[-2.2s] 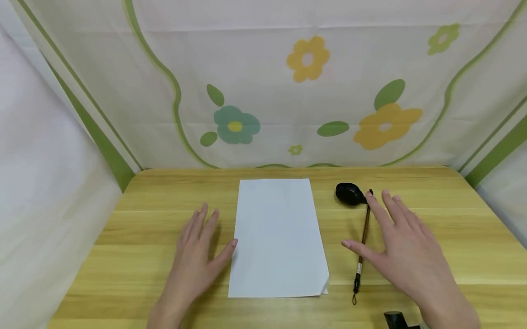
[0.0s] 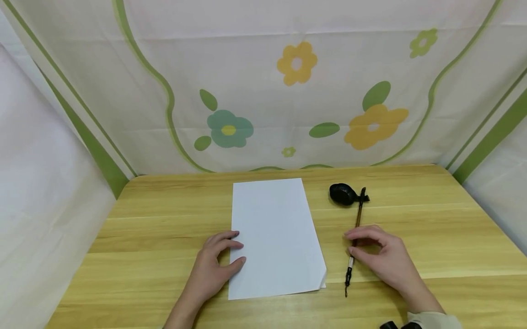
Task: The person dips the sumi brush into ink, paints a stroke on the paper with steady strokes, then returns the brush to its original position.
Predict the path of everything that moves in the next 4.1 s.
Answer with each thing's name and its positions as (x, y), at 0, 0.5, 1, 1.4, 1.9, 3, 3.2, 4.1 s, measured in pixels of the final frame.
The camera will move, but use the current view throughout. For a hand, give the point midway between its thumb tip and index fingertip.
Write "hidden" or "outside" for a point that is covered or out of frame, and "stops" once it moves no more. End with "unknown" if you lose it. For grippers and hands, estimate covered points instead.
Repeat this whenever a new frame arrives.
brown-handled sumi brush: (356, 237) (353, 236) (351, 235) (349, 233) (349, 232) (346, 230) (352, 220) (363, 182)
right hand: (349, 246) (347, 250) (346, 249) (338, 247) (339, 251) (353, 238) (361, 224) (367, 185)

